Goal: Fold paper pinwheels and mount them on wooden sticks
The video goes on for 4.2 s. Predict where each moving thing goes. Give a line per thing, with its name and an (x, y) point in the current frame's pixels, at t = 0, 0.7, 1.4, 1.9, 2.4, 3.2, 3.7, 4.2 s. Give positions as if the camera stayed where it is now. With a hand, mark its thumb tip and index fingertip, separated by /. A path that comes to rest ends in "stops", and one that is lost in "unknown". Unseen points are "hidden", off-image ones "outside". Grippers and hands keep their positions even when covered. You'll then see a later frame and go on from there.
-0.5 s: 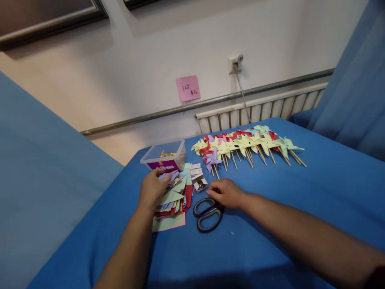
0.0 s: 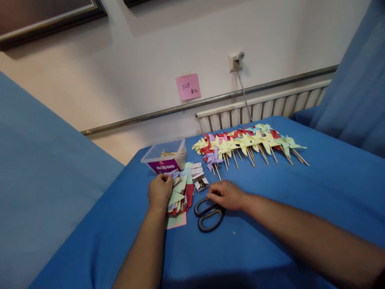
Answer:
purple paper square with diagonal cuts: (173, 174) (153, 163) (211, 164) (213, 161) (203, 167) (205, 167) stops
left hand: (170, 177)/(170, 180) (149, 171)/(142, 171) (202, 169)/(199, 163) (208, 170)/(211, 170) (205, 170)/(205, 167) (207, 171)/(205, 169) (206, 170)/(206, 169) (216, 176)/(210, 170)
right hand: (208, 197)/(212, 200) (208, 193)/(213, 198) (218, 168)/(218, 167) (216, 170)/(217, 166) (214, 172)/(218, 177) (214, 172)/(221, 179) (218, 167)/(217, 179) (213, 174)/(219, 177)

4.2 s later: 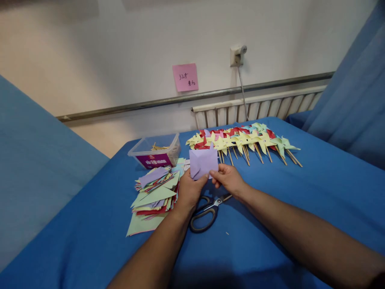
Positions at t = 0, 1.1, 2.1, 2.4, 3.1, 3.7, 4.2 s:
left hand: (211, 174)/(204, 167) (206, 172)/(200, 167) (204, 170)/(201, 167) (202, 170)/(198, 167) (203, 168)/(204, 167) (197, 167)/(194, 166) (203, 169)/(203, 170)
right hand: (207, 172)/(213, 176) (207, 177)/(209, 177) (207, 179)/(209, 179) (209, 181)/(208, 180) (211, 177)/(215, 178) (214, 164)/(214, 171) (207, 177)/(206, 178)

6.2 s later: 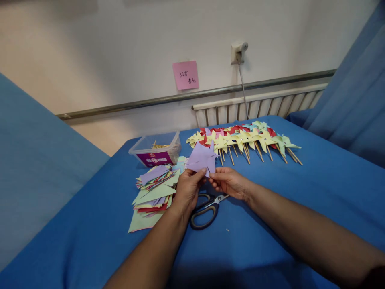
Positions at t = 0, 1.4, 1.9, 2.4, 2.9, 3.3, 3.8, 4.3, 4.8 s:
left hand: (207, 169)/(206, 166) (210, 170)/(208, 174) (208, 168)/(205, 169) (208, 168)/(205, 166) (210, 170)/(206, 168) (209, 169)/(204, 171) stops

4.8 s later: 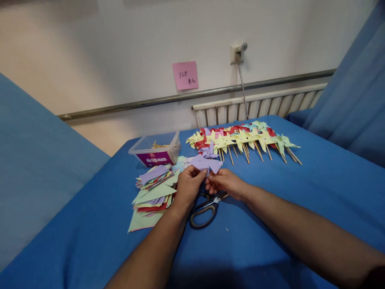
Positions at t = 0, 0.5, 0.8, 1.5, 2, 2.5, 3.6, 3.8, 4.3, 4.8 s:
purple paper square with diagonal cuts: (206, 164) (199, 161) (201, 158) (200, 163) (202, 161) (201, 162) (201, 163) (201, 163) (210, 172) (212, 177)
left hand: (208, 170)/(205, 173) (201, 166)/(199, 166) (199, 164)/(197, 164) (200, 164)/(198, 158) (203, 166)/(201, 161) (205, 167)/(203, 163) (208, 170)/(206, 164) (208, 170)/(207, 164) (212, 176)/(210, 170) (214, 181)/(212, 171)
right hand: (206, 176)/(206, 184) (214, 169)/(211, 155) (215, 171)/(205, 166) (214, 175)/(204, 161) (208, 175)/(206, 174) (211, 171)/(211, 174) (212, 171)/(213, 175) (211, 171)/(212, 175) (218, 157)/(221, 150) (210, 179)/(210, 171)

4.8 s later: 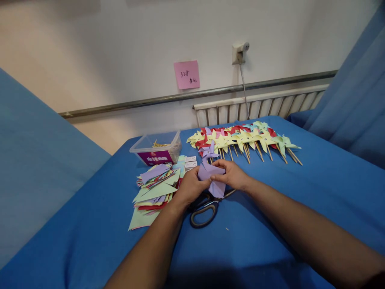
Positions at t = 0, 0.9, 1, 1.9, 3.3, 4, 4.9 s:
purple paper square with diagonal cuts: (212, 177) (210, 167) (210, 167) (202, 164) stops
left hand: (214, 181)/(213, 171) (213, 172)/(211, 167) (213, 173)/(211, 168) (204, 168)/(202, 162) (210, 171)/(208, 165) stops
right hand: (211, 178)/(211, 170) (212, 168)/(215, 162) (212, 168)/(215, 162) (209, 176)/(208, 175) (214, 170)/(216, 173) stops

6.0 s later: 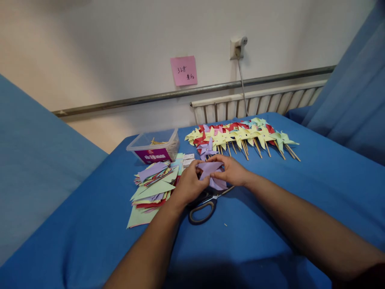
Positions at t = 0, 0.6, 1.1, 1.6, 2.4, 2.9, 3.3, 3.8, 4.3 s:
purple paper square with diagonal cuts: (212, 173) (212, 160) (212, 161) (204, 161) (202, 162) (204, 163) stops
left hand: (212, 177)/(208, 165) (213, 164)/(212, 165) (212, 166)/(212, 163) (204, 164)/(203, 162) (205, 164)/(203, 162) (208, 166)/(206, 163) (208, 167)/(206, 166) (208, 168)/(206, 168) (208, 169)/(204, 173)
right hand: (210, 175)/(207, 163) (213, 161)/(217, 154) (211, 163)/(215, 156) (215, 163)/(216, 148) (209, 169)/(211, 171) (212, 167)/(214, 171) (212, 168)/(213, 171) (211, 168)/(213, 171) (212, 164)/(213, 155)

